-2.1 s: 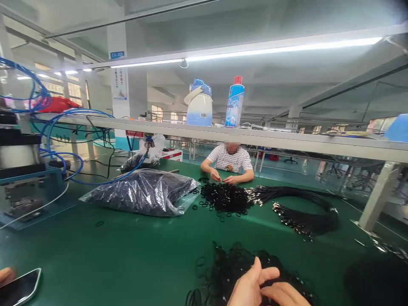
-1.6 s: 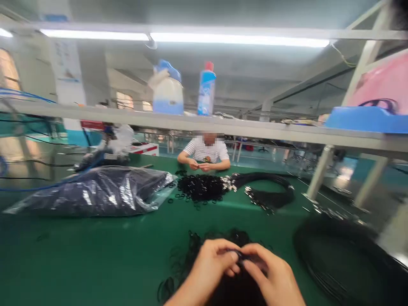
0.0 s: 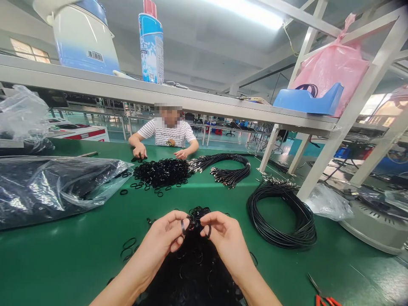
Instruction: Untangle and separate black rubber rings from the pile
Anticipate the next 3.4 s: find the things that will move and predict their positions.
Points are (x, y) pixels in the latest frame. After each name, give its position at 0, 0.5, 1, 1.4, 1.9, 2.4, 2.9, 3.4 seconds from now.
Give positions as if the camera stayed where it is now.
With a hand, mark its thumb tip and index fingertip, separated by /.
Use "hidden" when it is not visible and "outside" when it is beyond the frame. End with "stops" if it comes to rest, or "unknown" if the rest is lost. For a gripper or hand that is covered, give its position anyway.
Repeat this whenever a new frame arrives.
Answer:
black rubber ring: (183, 228) (183, 228) (171, 222) (183, 227) (179, 223) (173, 217) (185, 234) hidden
black rubber ring: (208, 231) (206, 236) (207, 235) (208, 235) (208, 235) (219, 228) (224, 226) (229, 224)
left hand: (193, 219)/(192, 222) (193, 221)/(190, 222) (176, 216)/(175, 221) (188, 219)/(187, 224) (188, 217)/(187, 224) (180, 209)/(179, 213) (188, 230)/(199, 223) (193, 238)/(203, 226)
right hand: (206, 227)/(201, 222) (209, 233)/(198, 227) (207, 238)/(198, 241) (202, 228)/(196, 228) (203, 229)/(201, 225) (217, 225)/(209, 224) (230, 226)/(212, 225) (233, 220)/(219, 219)

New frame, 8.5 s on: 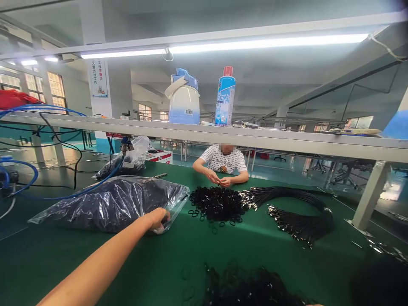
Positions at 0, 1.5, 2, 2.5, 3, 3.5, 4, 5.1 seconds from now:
small bunch of black rubber rings: hidden hidden (176, 236) outside outside outside outside outside

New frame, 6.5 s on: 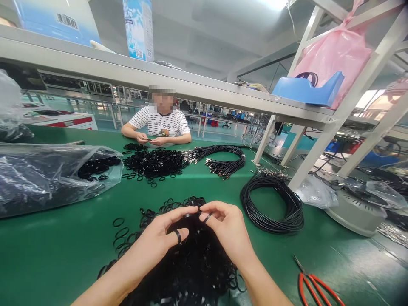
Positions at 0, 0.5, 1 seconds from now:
small bunch of black rubber rings: (181, 232) (182, 227) (176, 243)
left hand: (192, 227)/(198, 208) (194, 223)/(196, 222) (180, 236)/(195, 220)
right hand: (203, 216)/(198, 212) (201, 217)/(198, 217) (219, 229)/(201, 230)

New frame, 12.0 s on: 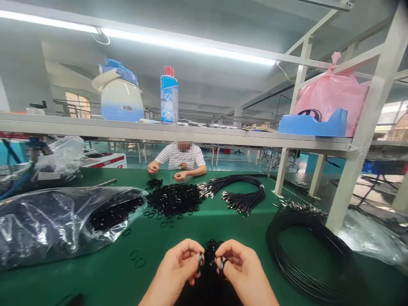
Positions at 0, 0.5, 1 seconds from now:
black rubber ring: (222, 265) (224, 274) (226, 284)

